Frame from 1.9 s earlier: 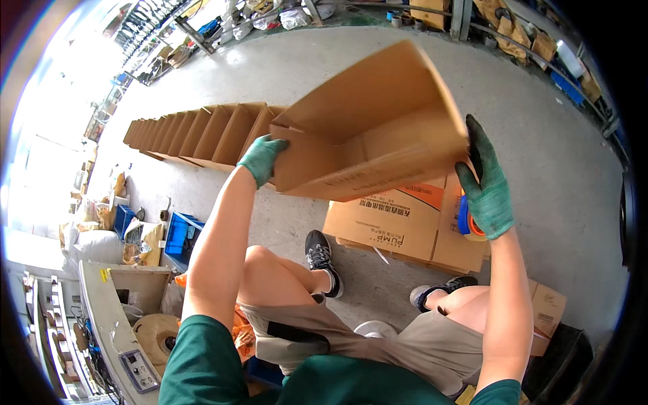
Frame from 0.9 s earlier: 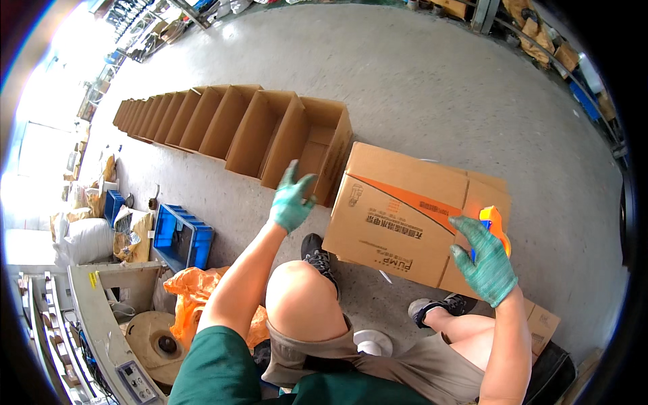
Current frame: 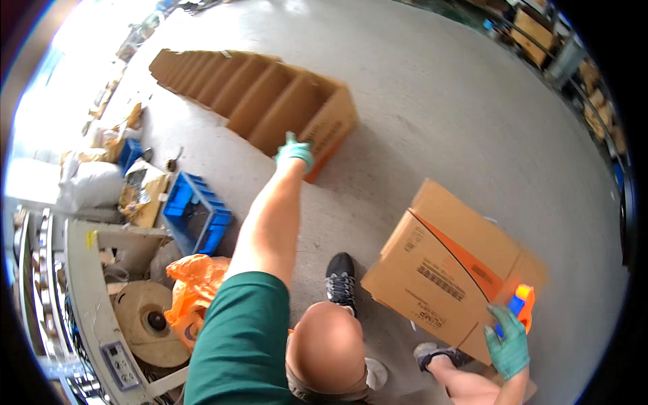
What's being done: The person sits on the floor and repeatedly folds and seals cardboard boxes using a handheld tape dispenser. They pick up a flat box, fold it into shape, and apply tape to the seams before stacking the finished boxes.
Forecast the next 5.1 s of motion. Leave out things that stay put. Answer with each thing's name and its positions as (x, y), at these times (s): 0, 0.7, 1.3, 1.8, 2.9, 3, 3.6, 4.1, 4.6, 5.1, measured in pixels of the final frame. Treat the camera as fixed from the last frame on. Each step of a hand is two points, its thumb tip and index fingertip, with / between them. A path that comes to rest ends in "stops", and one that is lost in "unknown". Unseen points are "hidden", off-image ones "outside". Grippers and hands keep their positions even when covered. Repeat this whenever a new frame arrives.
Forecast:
printed brown cardboard box: (451, 270) (453, 268) (465, 257) (473, 228) (498, 259) (498, 267) (483, 271) stops
blue and orange tape dispenser: (517, 310) (516, 307) (526, 305) (507, 364) (507, 364) (507, 364) (507, 364) (507, 364) (507, 364) (557, 331)
left hand: (310, 158)/(311, 142) (394, 218)/(393, 217) (416, 197)/(417, 184) (357, 176)/(363, 154) (438, 303)/(457, 214) (444, 300)/(455, 252) (454, 240)/(443, 168) (441, 218)/(448, 183) (436, 214)/(447, 182) (435, 216)/(446, 182)
right hand: (490, 332)/(495, 310) (495, 323)/(501, 305) (502, 309)/(509, 296) (512, 320)/(526, 303) (529, 309)/(533, 293) (539, 312)/(541, 298) (555, 296)/(574, 272) (538, 300)/(552, 279) (546, 312)/(551, 297) (548, 315)/(552, 306)

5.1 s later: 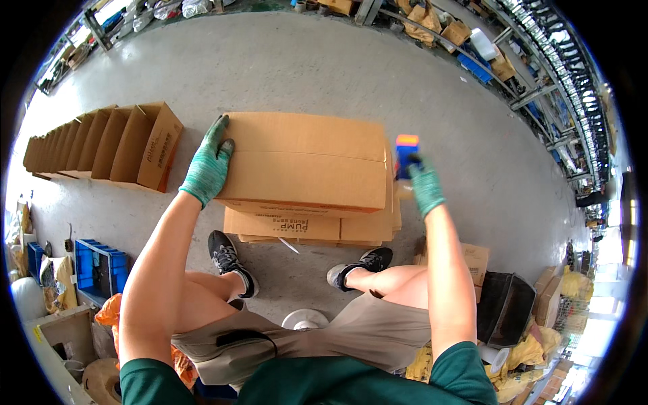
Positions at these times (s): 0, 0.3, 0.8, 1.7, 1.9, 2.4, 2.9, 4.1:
printed brown cardboard box: (304, 164) (300, 163) (292, 168) (292, 168) (292, 168) (290, 166) (309, 163) (305, 166)
blue and orange tape dispenser: (407, 160) (377, 124) (345, 143) (318, 142) (307, 142) (309, 144) (467, 167) (378, 181)
left hand: (228, 144)/(226, 119) (230, 145)/(227, 120) (264, 135)/(265, 136) (192, 137)/(202, 142) (192, 143)/(202, 145) (228, 135)/(240, 128) (238, 142)/(249, 134) (237, 147)/(233, 122)
right hand: (404, 165)/(404, 159) (414, 110)/(395, 99) (369, 130)/(361, 124) (339, 138)/(337, 122) (324, 136)/(324, 123) (321, 136)/(316, 124) (473, 164)/(470, 151) (376, 186)/(381, 185)

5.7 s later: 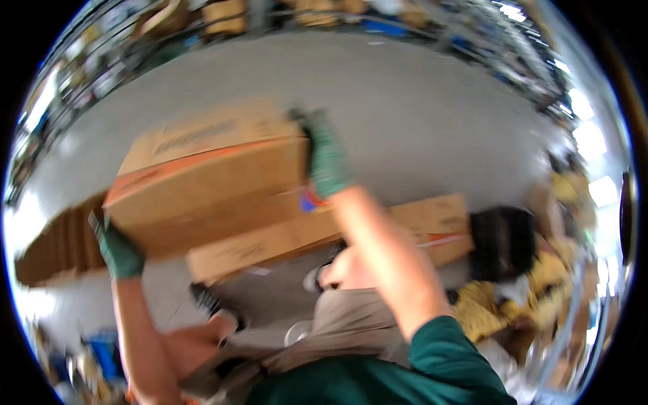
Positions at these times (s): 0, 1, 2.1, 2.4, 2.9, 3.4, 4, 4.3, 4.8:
printed brown cardboard box: (208, 180) (130, 230) (108, 235) (100, 234) stops
printed brown cardboard box: (263, 248) (263, 248) (263, 248) (263, 248) (251, 215) (220, 199) (183, 203) (181, 208) (198, 185)
blue and orange tape dispenser: (310, 199) (310, 199) (310, 199) (312, 188) (316, 185) (315, 177) (307, 217) stops
left hand: (100, 213)/(114, 195) (131, 269)/(127, 270) (112, 267)/(109, 261) (118, 251)/(117, 241) (182, 238)/(186, 238) (142, 217)/(140, 211) (123, 236)/(119, 221) (127, 239)/(125, 225) (159, 247)/(151, 216)
right hand: (316, 116)/(290, 114) (261, 196)/(247, 171) (266, 209)/(256, 198) (304, 192)/(297, 174) (308, 208)/(301, 199) (292, 184)/(302, 186) (267, 161)/(261, 122) (262, 171)/(245, 140) (266, 173)/(253, 175)

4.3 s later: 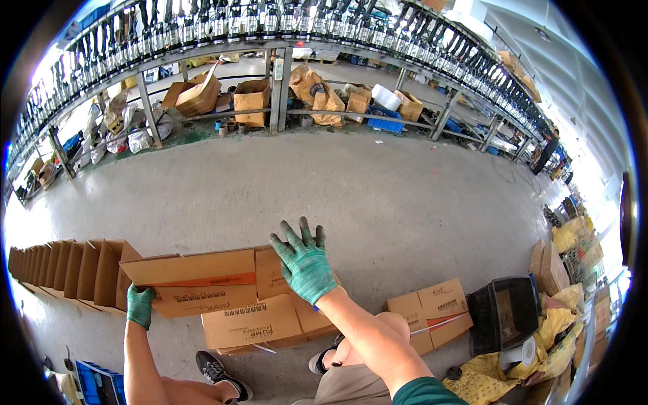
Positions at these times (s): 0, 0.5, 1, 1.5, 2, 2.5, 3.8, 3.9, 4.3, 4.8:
printed brown cardboard box: (213, 280) (230, 265) (243, 272) (245, 274) (244, 286) (246, 286) (247, 285) (248, 286) (226, 292) (226, 292)
blue and orange tape dispenser: (319, 303) (319, 303) (319, 303) (319, 303) (319, 303) (319, 303) (260, 254) (259, 265) (266, 267) (268, 265)
left hand: (152, 291)/(152, 279) (184, 307)/(180, 280) (181, 296)/(186, 269) (199, 283)/(182, 273) (196, 282)/(178, 260) (189, 278)/(180, 262) (196, 282)/(187, 262) (198, 281)/(188, 262) (213, 275)/(209, 266) (239, 270)/(257, 276)
right hand: (285, 263)/(274, 237) (289, 266)/(280, 266) (284, 265)/(276, 254) (311, 222)/(315, 216) (292, 261)/(289, 244) (286, 269)/(287, 247) (276, 235)/(269, 230) (271, 247)/(265, 242) (278, 255)/(274, 249) (282, 255)/(278, 247)

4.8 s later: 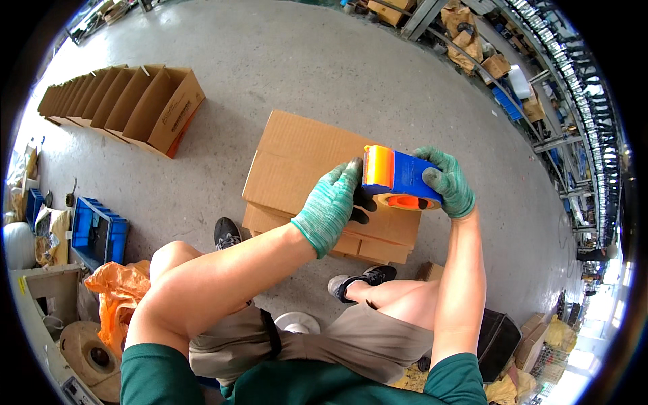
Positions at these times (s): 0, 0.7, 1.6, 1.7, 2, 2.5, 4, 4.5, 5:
printed brown cardboard box: (324, 177) (324, 177) (343, 183) (343, 184) (356, 184) (358, 182) (352, 186) (340, 134) (245, 116)
blue and orange tape dispenser: (402, 177) (371, 171) (430, 197) (445, 202) (475, 218) (410, 229) hidden (405, 207) (405, 207)
left hand: (357, 160)/(370, 177) (232, 134)/(240, 140) (272, 139)/(282, 129) (273, 139)/(282, 129) (287, 152)/(280, 129) (284, 153)/(279, 128) (250, 119)/(276, 136) (230, 108)/(236, 128) (166, 163)/(176, 172)
right hand: (424, 175)/(411, 160) (381, 176)/(383, 160) (444, 202)/(440, 186) (458, 208)/(454, 193) (481, 221)/(484, 209) (412, 228)/(415, 220) (437, 166)/(414, 164) (409, 187)/(424, 142) (362, 183)/(344, 148)

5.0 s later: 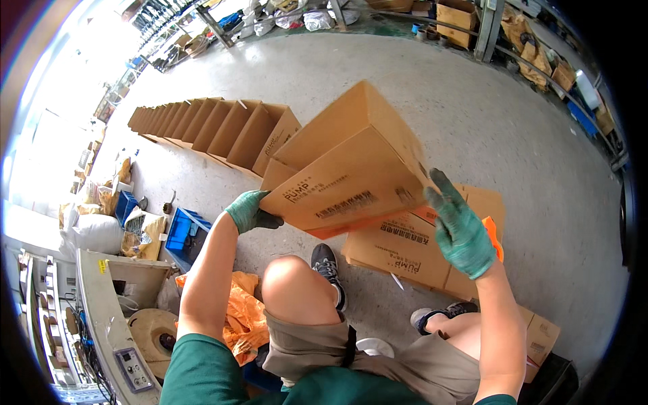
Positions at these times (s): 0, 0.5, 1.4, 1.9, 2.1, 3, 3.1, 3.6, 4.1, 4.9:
printed brown cardboard box: (346, 167) (298, 149) (312, 157) stops
printed brown cardboard box: (417, 245) (417, 245) (440, 235) (454, 186) (442, 203) (448, 202) (452, 200) (454, 210) (443, 220) (442, 221)
blue and orange tape dispenser: (492, 238) (492, 238) (488, 244) (494, 262) (488, 282) stops
left hand: (273, 192)/(282, 200) (292, 187)/(283, 187) (359, 200)/(355, 196) (315, 157)/(318, 145) (312, 170)/(316, 156) (347, 219)/(352, 190) (357, 213)/(358, 174) (376, 184)/(361, 166) (382, 188)/(363, 149) (367, 180)/(369, 156)
right hand: (446, 221)/(429, 190) (455, 244)/(447, 223) (468, 244)/(469, 252) (466, 267)/(472, 257) (472, 249)/(480, 233) (477, 225)/(476, 214) (473, 223)/(471, 205) (503, 207)/(500, 192) (491, 206)/(497, 191) (479, 216)/(492, 194)

